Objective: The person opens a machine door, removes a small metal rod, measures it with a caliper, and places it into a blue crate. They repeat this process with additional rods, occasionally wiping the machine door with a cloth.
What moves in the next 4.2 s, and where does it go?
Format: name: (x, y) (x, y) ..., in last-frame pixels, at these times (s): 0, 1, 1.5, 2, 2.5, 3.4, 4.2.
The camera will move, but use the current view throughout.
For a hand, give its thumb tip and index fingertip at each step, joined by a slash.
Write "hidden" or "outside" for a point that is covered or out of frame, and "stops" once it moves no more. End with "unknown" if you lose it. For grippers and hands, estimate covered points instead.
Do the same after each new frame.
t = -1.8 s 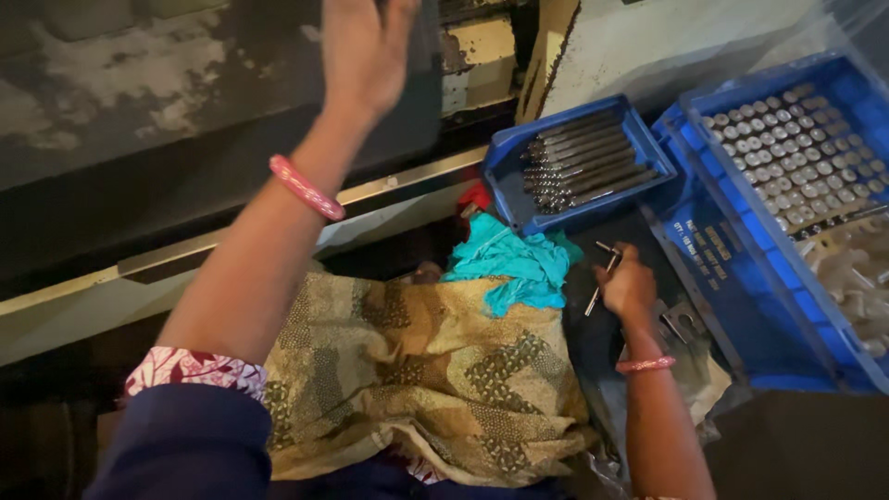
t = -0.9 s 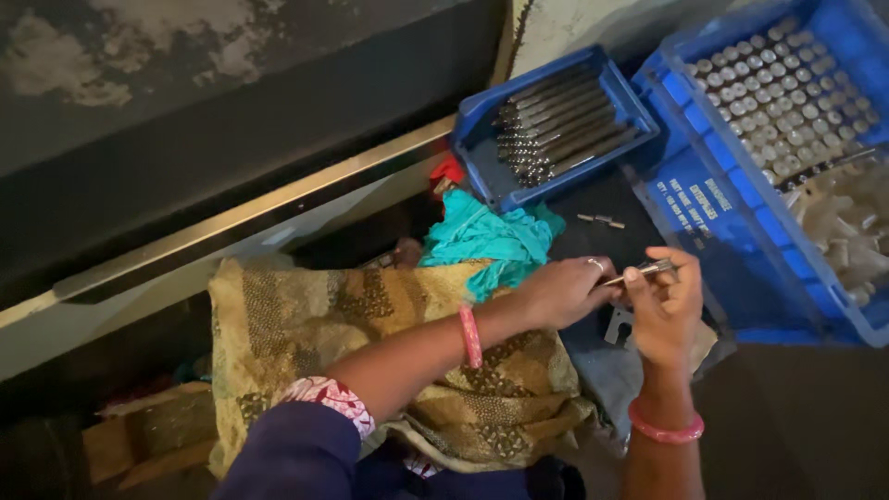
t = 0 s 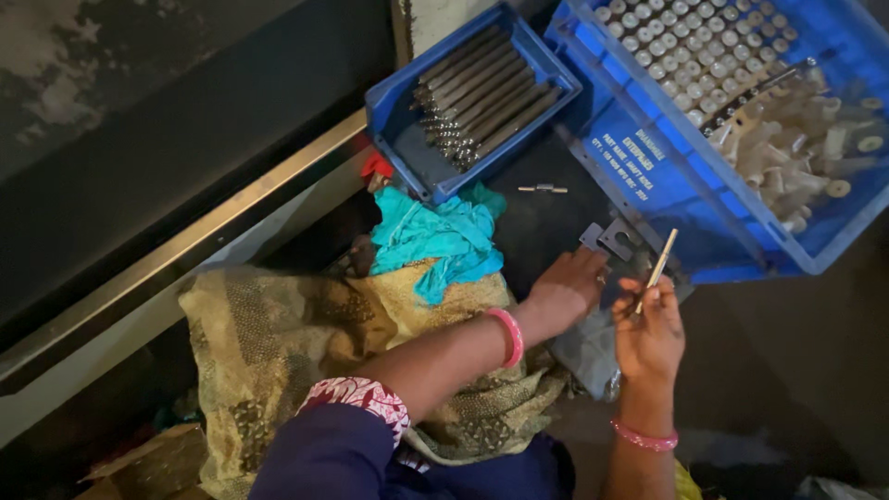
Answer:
shiny machined metal rod: (657, 269) (663, 288) (678, 284) (631, 277) (635, 282) (586, 287) (634, 246)
flat metal snap gauge with keyhole slot: hidden hidden (596, 292) (573, 269) (573, 268) (580, 272) (594, 294)
left hand: (594, 301)/(599, 279) (578, 307)/(577, 294) (588, 286)/(588, 293) (550, 238)/(557, 259) (554, 238)/(560, 262) (572, 249)/(576, 273) (585, 268)/(583, 257)
right hand: (655, 292)/(657, 280) (667, 296)/(678, 288) (684, 292)/(694, 285) (646, 300)/(652, 283) (630, 285)/(629, 273) (569, 290)/(588, 297) (614, 254)/(622, 247)

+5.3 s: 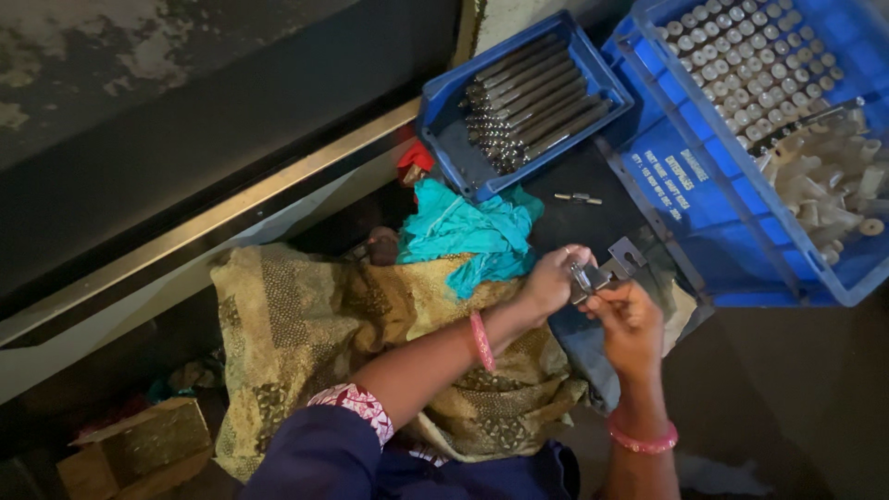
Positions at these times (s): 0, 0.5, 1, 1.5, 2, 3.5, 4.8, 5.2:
shiny machined metal rod: (586, 282) (604, 295) (650, 253) (646, 244) (648, 270) (591, 283) (587, 289) (589, 295)
flat forked metal snap gauge: (589, 281) (595, 289) (601, 279) (608, 279) hidden hidden hidden hidden
square notched metal snap gauge: (625, 256) (625, 256) (625, 256) (625, 256) (614, 273) (584, 290) (586, 291) (594, 297)
left hand: (583, 249)/(592, 268) (589, 259)/(593, 276) (590, 269)/(588, 268) (589, 274)/(590, 268) (611, 280)/(607, 270) (582, 246)/(590, 263) (594, 258)/(596, 282) (597, 264)/(598, 285)
right hand: (592, 299)/(600, 297) (583, 306)/(597, 306) (626, 265)/(649, 261) (620, 265)/(646, 261) (631, 281)/(636, 283) (599, 298)/(597, 295) (601, 306)/(585, 325) (598, 310)/(582, 323)

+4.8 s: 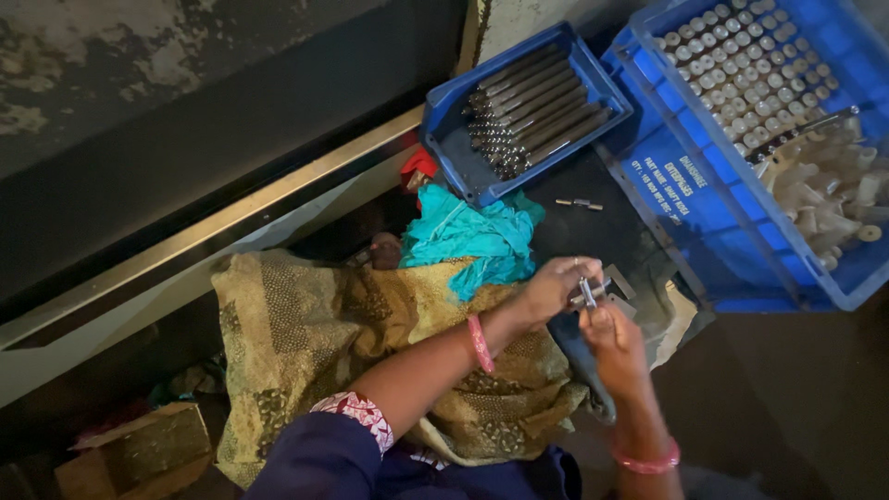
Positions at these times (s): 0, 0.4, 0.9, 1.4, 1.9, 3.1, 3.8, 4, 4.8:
shiny machined metal rod: (588, 293) (589, 298) (610, 325) (681, 277) (633, 268) (627, 276) (605, 275) (602, 285) (588, 262)
square notched metal snap gauge: (586, 294) (594, 300) (604, 299) (638, 271) (656, 258) stops
U-shaped metal snap gauge: (618, 283) (618, 283) (618, 283) (614, 281) (610, 279) (587, 262) (584, 267) (589, 272) (585, 260)
left hand: (595, 263)/(596, 286) (598, 268)/(598, 290) (594, 262)/(591, 278) (595, 271)/(587, 256) (593, 283)/(589, 264) (576, 239)/(590, 238) (578, 247)/(595, 245) (583, 246)/(599, 247) (582, 238)/(595, 248)
right hand: (602, 310)/(586, 329) (599, 314)/(583, 327) (595, 307)/(595, 331) (658, 271)/(664, 279) (605, 293)/(634, 286) (643, 281)/(631, 265) (635, 300)/(616, 272) (615, 306)/(609, 278) (598, 276)/(599, 265)

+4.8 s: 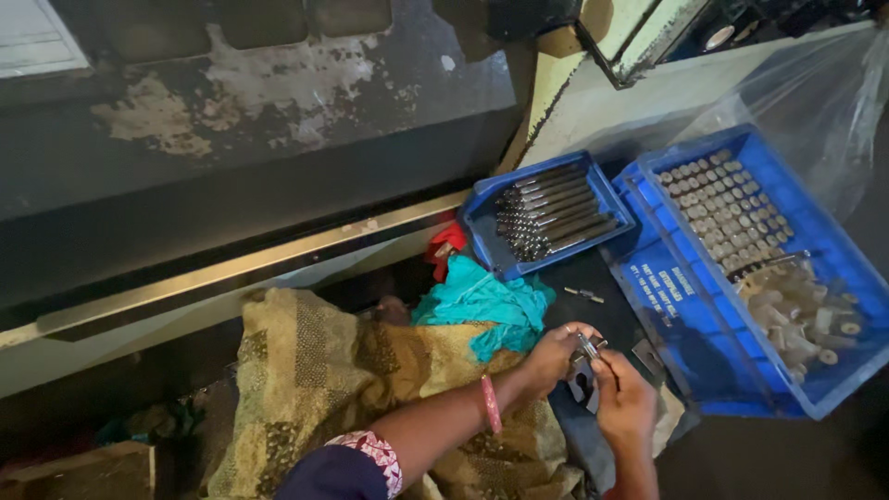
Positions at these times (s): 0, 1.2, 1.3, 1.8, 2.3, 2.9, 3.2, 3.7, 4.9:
shiny machined metal rod: (590, 350) (588, 350) (584, 353) (631, 384) (779, 354) (830, 263) (814, 262) (791, 254) (787, 253)
U-shaped metal snap gauge: (586, 349) (587, 355) (586, 359) (597, 361) (589, 385) hidden hidden hidden hidden
left hand: (585, 328)/(595, 339) (585, 331)/(594, 338) (588, 333)/(596, 342) (594, 347)/(594, 349) (592, 385)/(598, 350) (598, 384)/(602, 354) (594, 384)/(598, 361) (595, 386)/(597, 365) (591, 386)/(596, 370)
right hand: (599, 363)/(600, 354) (603, 368)/(600, 360) (600, 368)/(594, 368) (603, 374)/(607, 385) (766, 349)/(773, 351) (848, 259)/(859, 253) (829, 258)/(834, 252) (797, 263)/(808, 243) (805, 256)/(811, 230)

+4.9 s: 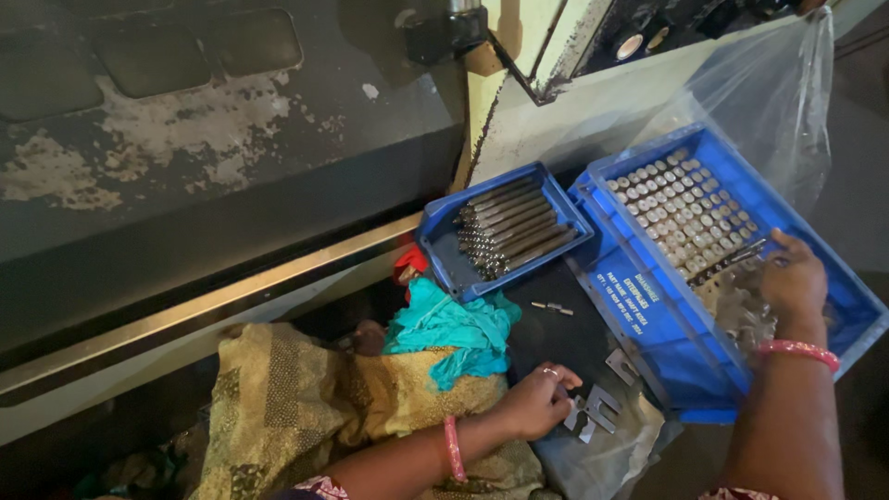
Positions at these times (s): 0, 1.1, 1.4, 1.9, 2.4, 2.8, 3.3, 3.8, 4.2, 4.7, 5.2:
dark metal rod: hidden hidden hidden hidden hidden (510, 209) (578, 213) (551, 317) (498, 410) (550, 372) (583, 298)
left hand: (567, 402)/(572, 385) (569, 405)/(573, 389) (569, 405)/(573, 389) (564, 376)/(571, 362) (560, 367)/(568, 358) (560, 367)/(568, 359) (563, 369)/(572, 360) (511, 356)/(497, 324) (474, 430)/(449, 413) (380, 432)/(341, 432) (87, 447)/(79, 460)
right hand: (771, 251)/(774, 224) (756, 260)/(752, 248) (749, 266)/(759, 241) (729, 259)/(734, 240) (570, 228)/(582, 208) (487, 241)/(504, 210) (589, 202)/(594, 201) (602, 305)/(584, 309) (537, 400)/(530, 395) (580, 370)/(572, 369) (591, 288)/(596, 286)

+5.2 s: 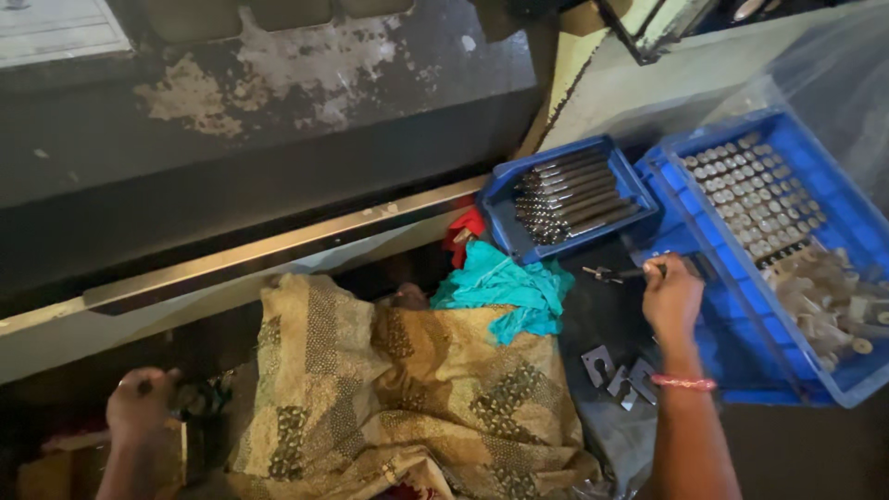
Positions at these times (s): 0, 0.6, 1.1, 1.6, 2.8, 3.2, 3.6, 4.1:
dark metal rod: (639, 274) (622, 263) (620, 263) (634, 260) (624, 261) (621, 261) (620, 264) hidden
left hand: (174, 362)/(166, 373) (136, 400)/(125, 427) (174, 408)/(161, 414) (183, 417)/(178, 420) (535, 215)/(527, 190) (517, 225)/(512, 202) (521, 233)/(518, 212) (496, 231)/(495, 212)
right hand: (649, 264)/(654, 263) (625, 254)/(630, 251) (625, 253)/(630, 249) (641, 251)/(644, 247) (632, 253)/(635, 248) (639, 251)/(629, 247) (631, 253)/(631, 251) (580, 304)/(585, 288)

